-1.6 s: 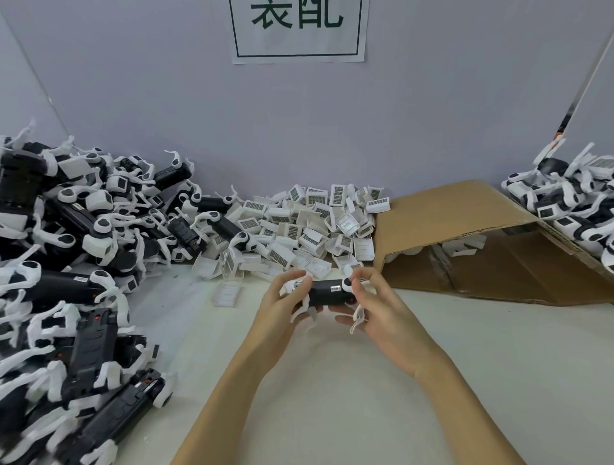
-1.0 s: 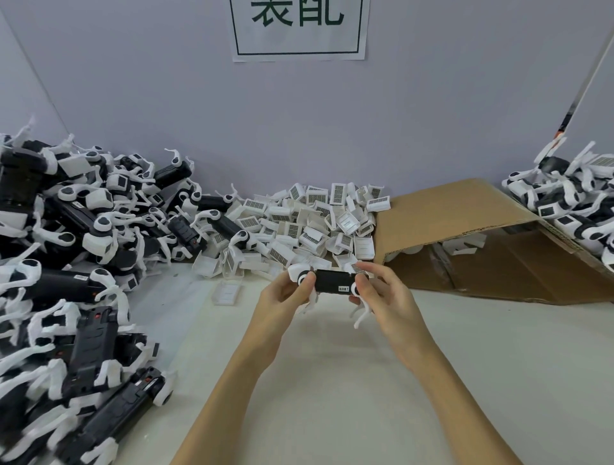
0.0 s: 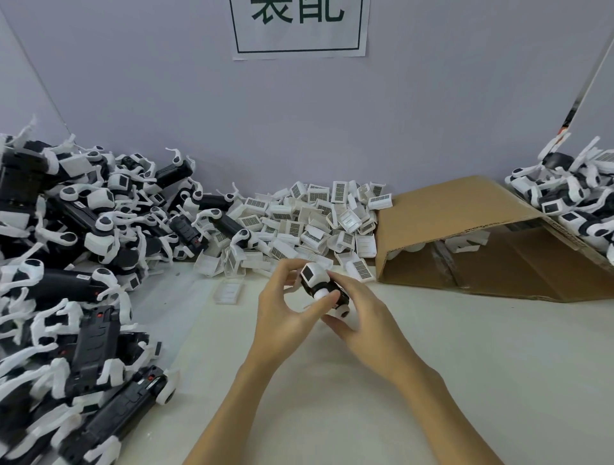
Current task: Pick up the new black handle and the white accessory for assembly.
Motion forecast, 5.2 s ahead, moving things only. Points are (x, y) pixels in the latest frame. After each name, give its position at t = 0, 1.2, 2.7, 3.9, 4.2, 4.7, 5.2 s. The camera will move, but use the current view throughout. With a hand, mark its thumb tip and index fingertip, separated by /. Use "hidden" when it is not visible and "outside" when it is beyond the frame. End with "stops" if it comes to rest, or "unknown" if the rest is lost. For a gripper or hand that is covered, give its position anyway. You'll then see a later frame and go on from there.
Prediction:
black handle with white legs: (324, 288) (320, 288) (339, 282) (289, 295) (288, 296) (300, 302) (308, 311)
white cover with grille: (359, 270) (359, 270) (359, 270) (359, 270) (349, 272) (332, 282) (304, 297)
left hand: (334, 293)/(315, 271) (305, 275)/(303, 265) (311, 271)/(318, 277) (261, 273)/(273, 280) (261, 275)/(276, 279) (276, 276)/(288, 285) (273, 278)/(295, 291)
right hand: (323, 314)/(325, 273) (333, 303)/(332, 276) (342, 286)/(329, 289) (352, 280)/(348, 265) (350, 283)/(347, 276) (347, 277)/(336, 265) (318, 311)/(309, 279)

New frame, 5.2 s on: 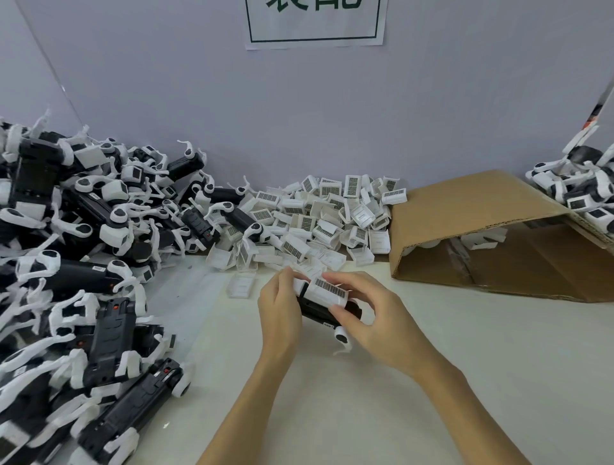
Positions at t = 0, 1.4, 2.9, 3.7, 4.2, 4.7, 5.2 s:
black handle with white legs: (323, 307) (335, 295) (347, 300) (333, 281) (324, 285) (337, 279) (364, 270)
white cover with grille: (327, 292) (338, 286) (351, 297) (341, 282) (333, 282) (346, 273) hidden
left hand: (288, 273)/(309, 287) (324, 261)/(326, 280) (332, 270)/(344, 261) (323, 263)/(318, 271) (320, 275)/(323, 283) (330, 267)/(328, 266) (309, 254)/(342, 260)
right hand: (334, 307)/(325, 274) (331, 306)/(339, 271) (356, 297)/(354, 312) (343, 294)/(349, 257) (345, 301)/(341, 266) (347, 293)/(349, 262) (357, 281)/(358, 270)

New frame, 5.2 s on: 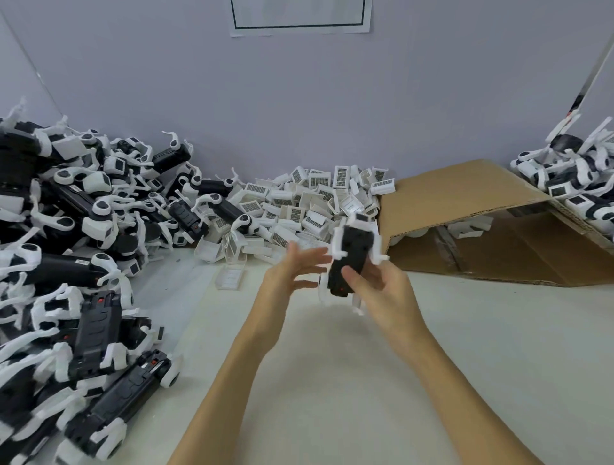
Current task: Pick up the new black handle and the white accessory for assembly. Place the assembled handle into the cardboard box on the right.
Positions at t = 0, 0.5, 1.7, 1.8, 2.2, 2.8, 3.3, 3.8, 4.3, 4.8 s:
black handle with white legs: (351, 259) (352, 269) (334, 281) (342, 276) outside hidden hidden hidden hidden hidden
black handle with white legs: (228, 213) (228, 213) (228, 213) (228, 213) (228, 213) (228, 213) (251, 194) (349, 257) (339, 275) (337, 260)
left hand: (296, 244)/(329, 249) (334, 285)/(334, 270) (327, 270)/(320, 263) (316, 255)/(309, 246) (270, 247)/(305, 262) (260, 222)/(241, 205) (284, 218)/(266, 206) (342, 283)/(335, 261) (308, 249)/(325, 275) (312, 247)/(317, 242)
right hand: (344, 269)/(346, 259) (344, 276)/(343, 257) (330, 291)/(337, 274) (334, 287)/(342, 275) (485, 165)/(460, 158) (351, 264)/(337, 265) (354, 260)/(340, 261) (381, 241)/(364, 239) (360, 250)/(351, 288) (360, 255)/(354, 243)

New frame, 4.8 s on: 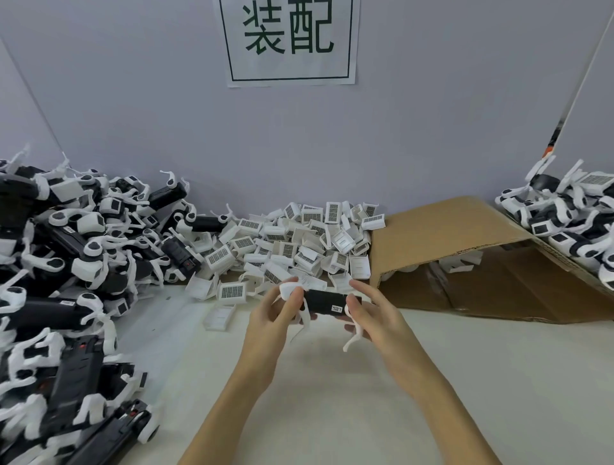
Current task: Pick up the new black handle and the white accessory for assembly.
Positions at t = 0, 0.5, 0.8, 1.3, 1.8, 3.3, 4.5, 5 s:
black handle with white legs: (324, 302) (321, 301) (335, 312) (332, 304) (319, 292) (327, 310) (247, 290) (280, 301)
white cover with grille: (315, 284) hidden hidden hidden hidden hidden (313, 291) (338, 291)
left hand: (300, 288)/(306, 281) (317, 326)/(299, 275) (310, 319)/(321, 281) (311, 300)/(304, 286) (293, 294)/(298, 283) (301, 283)/(306, 283) (228, 285)/(232, 293) (264, 286)/(261, 305)
right hand: (347, 296)/(343, 282) (345, 304)/(349, 268) (361, 291)/(340, 300) (356, 291)/(345, 287) (333, 314)/(338, 280) (325, 326)/(327, 302) (320, 302)/(317, 280) (332, 303)/(347, 281)

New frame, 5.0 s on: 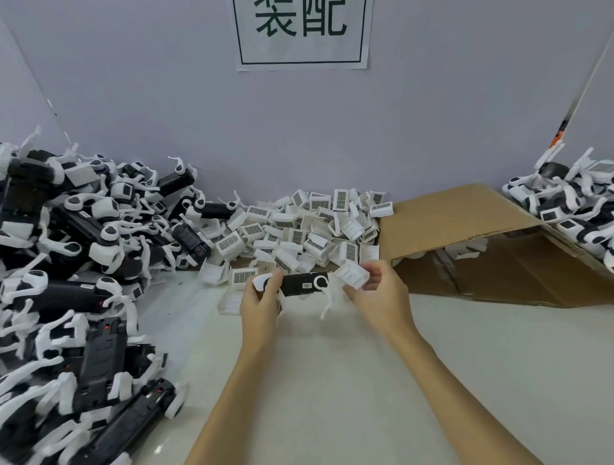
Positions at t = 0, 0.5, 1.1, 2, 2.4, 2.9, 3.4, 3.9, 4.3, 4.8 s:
black handle with white legs: (296, 285) (331, 299) (332, 314) (330, 312) (335, 294) (323, 296) (349, 294) (339, 297) (336, 296) (540, 149)
white cover with grille: (352, 275) (367, 270) (336, 300) (335, 308) (338, 296) (325, 297) (349, 289) (350, 292) (346, 290) hidden
left hand: (279, 271)/(276, 290) (316, 279)/(318, 277) (310, 276)/(323, 280) (297, 274)/(318, 275) (336, 297)/(324, 277) (318, 275)/(312, 281) (333, 289)/(340, 278) (339, 291)/(331, 276) (337, 288)/(332, 288) (291, 270)/(308, 268)
right hand: (345, 287)/(359, 266) (362, 282)/(366, 261) (325, 324)/(328, 274) (341, 308)/(327, 302) (337, 308)/(343, 279) (322, 323)/(327, 276) (362, 287)/(362, 279) (342, 310)/(344, 284) (339, 314)/(339, 282) (533, 159)/(489, 177)

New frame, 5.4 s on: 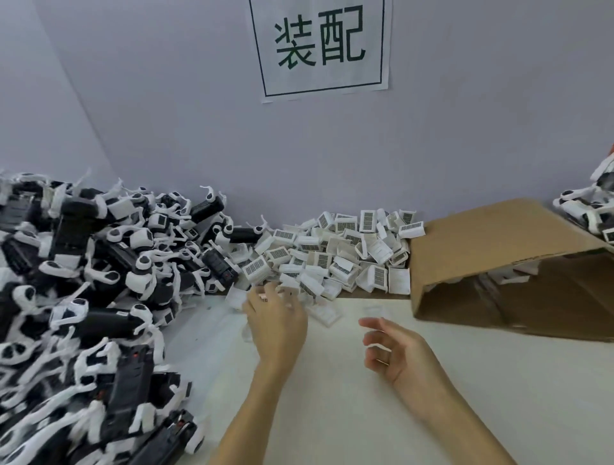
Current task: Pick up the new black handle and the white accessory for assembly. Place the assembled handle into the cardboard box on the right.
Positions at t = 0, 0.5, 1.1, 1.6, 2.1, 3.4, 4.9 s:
black handle with white legs: (220, 267) (227, 265) (389, 327) (372, 323) (371, 319) (374, 320) (379, 338)
left hand: (291, 300)/(280, 287) (252, 275)/(239, 273) (386, 351)/(384, 340) (353, 306)/(353, 296) (347, 310)/(349, 301) (357, 308)/(352, 293) (357, 303)/(359, 307)
right hand: (377, 321)/(357, 327) (366, 326)/(350, 333) (412, 294)/(384, 304) (393, 303)/(387, 318) (395, 303)/(388, 305) (387, 310)/(396, 283) (360, 338)/(358, 328)

